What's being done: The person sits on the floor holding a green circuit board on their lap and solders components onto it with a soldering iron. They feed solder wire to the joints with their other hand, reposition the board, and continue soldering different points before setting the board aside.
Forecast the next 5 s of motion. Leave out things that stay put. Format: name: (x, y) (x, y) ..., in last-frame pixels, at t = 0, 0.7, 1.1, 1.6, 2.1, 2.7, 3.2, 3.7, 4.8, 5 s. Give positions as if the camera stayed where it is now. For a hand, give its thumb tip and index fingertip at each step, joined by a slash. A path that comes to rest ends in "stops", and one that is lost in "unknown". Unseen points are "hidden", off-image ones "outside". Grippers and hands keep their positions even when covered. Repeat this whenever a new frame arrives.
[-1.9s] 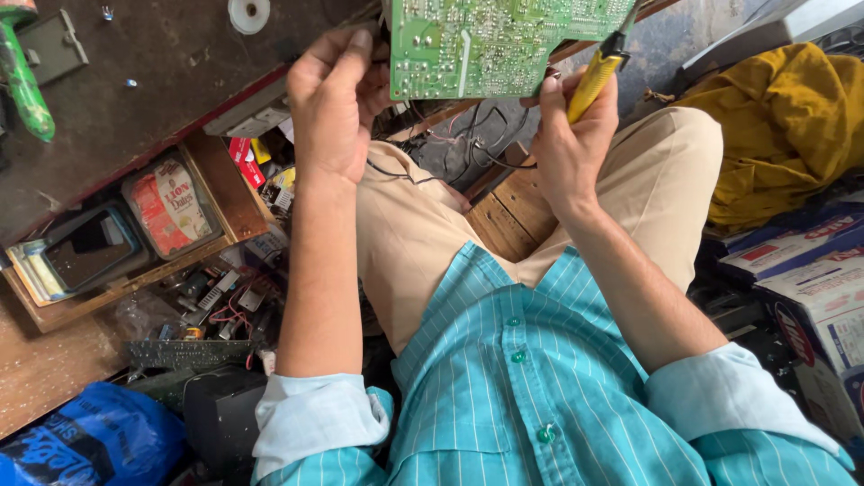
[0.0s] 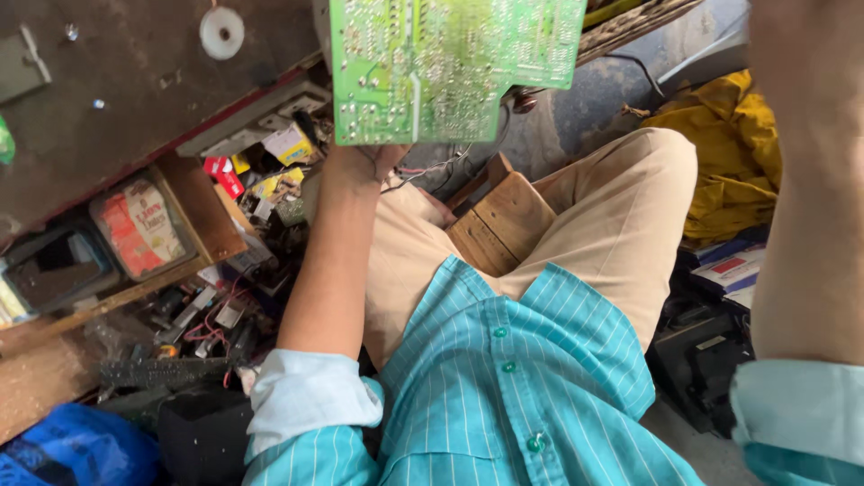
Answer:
green circuit board: (448, 61) (459, 68) (461, 72) (459, 72) (460, 73) (462, 71) (456, 69) (452, 76) stops
yellow-handled soldering iron: hidden (544, 174) (538, 174) (530, 174) (527, 177) (524, 180) (747, 18) (630, 74) (542, 179) (541, 182)
left hand: (353, 86)/(387, 74) (365, 92)/(394, 87) (367, 94)/(393, 89) (371, 98)/(394, 90) (371, 98)/(395, 92) (370, 101)/(395, 94) (363, 92)/(391, 81) stops

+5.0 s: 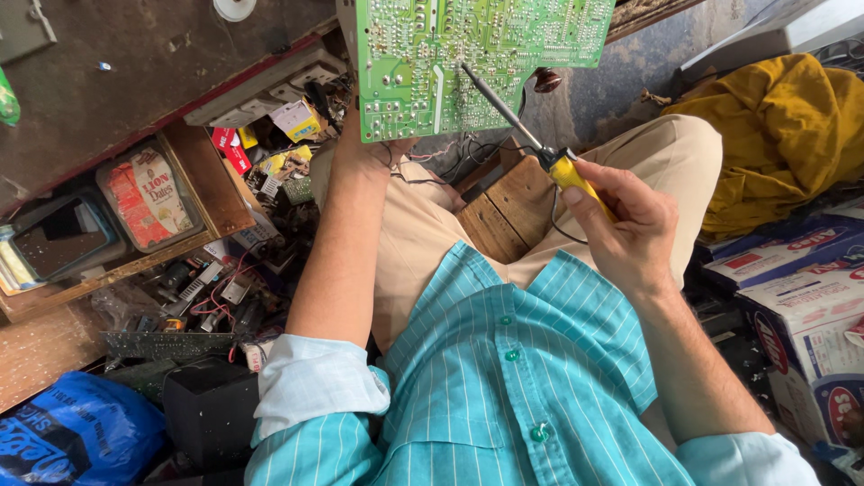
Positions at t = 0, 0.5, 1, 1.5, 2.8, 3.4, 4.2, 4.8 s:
yellow-handled soldering iron: (559, 166) (553, 167) (545, 169) (551, 164) (690, 25) (565, 158) (539, 179) (546, 177)
right hand: (573, 192)/(577, 167) (566, 193)/(569, 168) (559, 197)/(559, 172) (564, 192)/(565, 165) (698, 77)/(705, 59) (581, 186)/(585, 159) (550, 216)/(550, 187) (561, 213)/(560, 182)

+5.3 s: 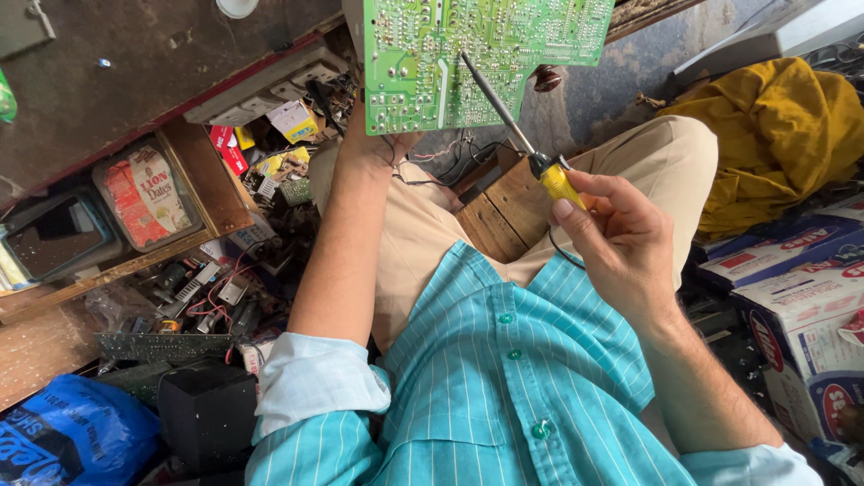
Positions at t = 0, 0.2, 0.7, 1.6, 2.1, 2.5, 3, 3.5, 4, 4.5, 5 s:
yellow-handled soldering iron: (549, 173) (550, 172) (575, 157) (581, 149) (619, 114) (587, 143) (575, 153) (575, 150) (578, 135) (580, 131) (599, 136)
right hand: (564, 209)/(565, 179) (564, 207)/(565, 176) (588, 201)/(590, 162) (598, 196)/(592, 155) (587, 147)/(594, 141) (606, 174)/(618, 144) (595, 184)/(601, 162) (592, 179)/(597, 152) (595, 166)/(599, 141) (598, 166)/(598, 135) (633, 184)/(649, 143)

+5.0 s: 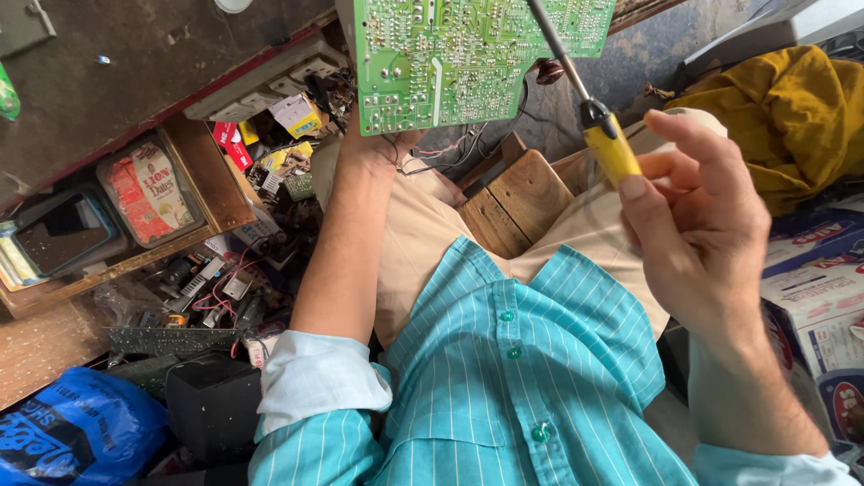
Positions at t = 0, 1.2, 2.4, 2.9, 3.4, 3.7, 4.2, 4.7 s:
green circuit board: (474, 49) (471, 53) (476, 59) (475, 56) (475, 44) (487, 33) (496, 23) (492, 25)
yellow-handled soldering iron: (602, 130) (855, 50) (531, 182) (526, 184) (595, 92) (555, 23) (558, 7) (545, 14)
left hand: (381, 67)/(409, 60) (375, 76)/(399, 70) (378, 61)/(412, 60) (379, 67)/(401, 60) (381, 58)/(412, 59) (386, 44)/(394, 23) unknown
right hand: (637, 179)/(654, 136) outside (555, 222)/(560, 196) (548, 222)/(551, 196) (525, 163)/(568, 145) (499, 108)/(521, 80) (498, 96)/(524, 61) (489, 105)/(517, 65)

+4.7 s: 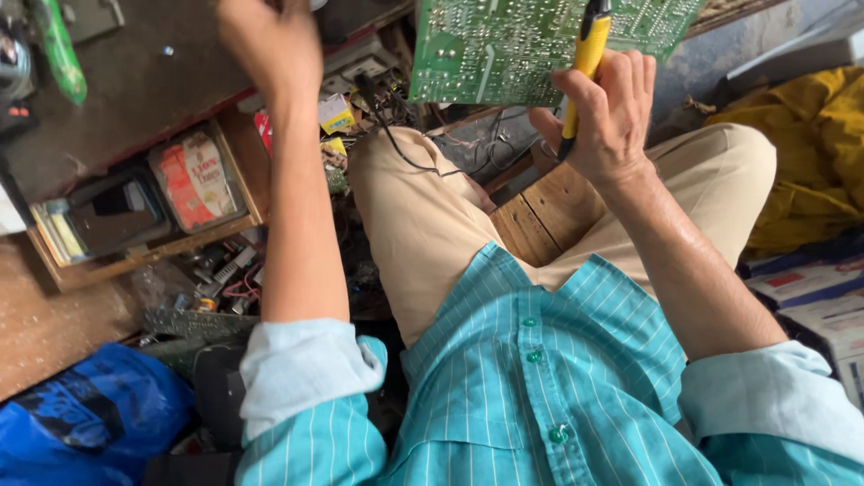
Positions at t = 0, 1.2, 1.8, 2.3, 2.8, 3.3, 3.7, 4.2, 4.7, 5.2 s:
green circuit board: (540, 32) (530, 36) (516, 32) (532, 27) (512, 21) (510, 37) (506, 48) stops
yellow-handled soldering iron: (595, 23) (622, 33) (632, 47) (735, 71) (678, 80) (748, 112) (672, 154) (595, 169) (577, 152) (577, 152)
small white wire spool: hidden (363, 96) (430, 93) (415, 104) (398, 100) (426, 112) (441, 97) (443, 90) stops
right hand: (529, 112)/(563, 73) (543, 110)/(591, 68) (541, 121)/(605, 77) (682, 125)/(758, 94) (713, 147)/(713, 90) (733, 191)/(767, 136) (670, 214)/(689, 179) (603, 201)/(619, 176) (587, 188)/(599, 163) (583, 188)/(591, 165)

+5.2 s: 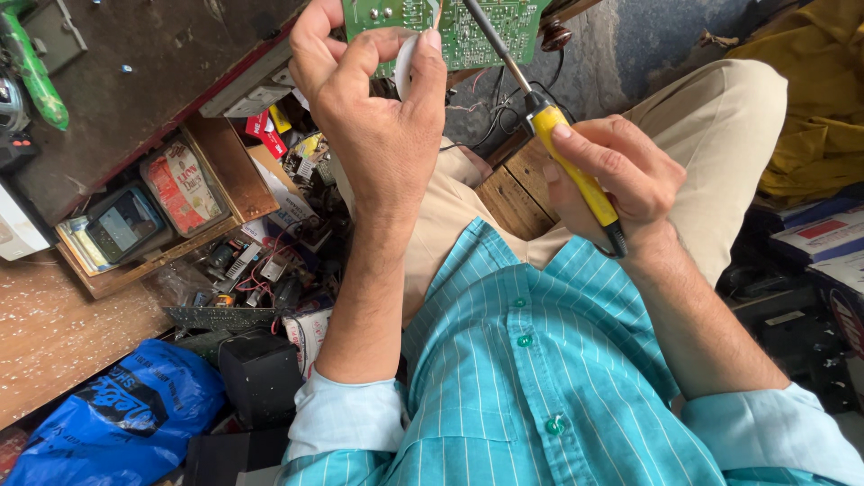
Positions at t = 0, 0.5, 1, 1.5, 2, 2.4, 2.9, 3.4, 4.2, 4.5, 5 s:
yellow-handled soldering iron: (544, 117) (551, 113) (550, 112) (551, 115) (562, 112) (646, 114) (702, 103) (620, 125) (592, 124) (577, 120) (567, 114)
small white wire spool: (410, 68) (410, 69) (410, 67) (409, 69) (407, 71) (378, 76) (182, 309) (386, 78) (396, 86) stops
left hand: (432, 44)/(411, 47) (434, 45)/(413, 51) (434, 42)/(413, 48) (435, 45)/(413, 51) (429, 50)/(407, 53) (379, 63)/(374, 54) (197, 292)/(199, 292) (417, 59)/(402, 60) (423, 52)/(413, 56) stops
right hand: (558, 155)/(557, 130) (569, 156)/(573, 125) (567, 155)/(573, 123) (567, 156)/(574, 125) (590, 153)/(593, 118) (677, 168)/(682, 129) (736, 162)/(743, 120) (641, 167)/(650, 133) (605, 160)/(620, 136) (590, 159)/(605, 130) (579, 155)/(593, 126)

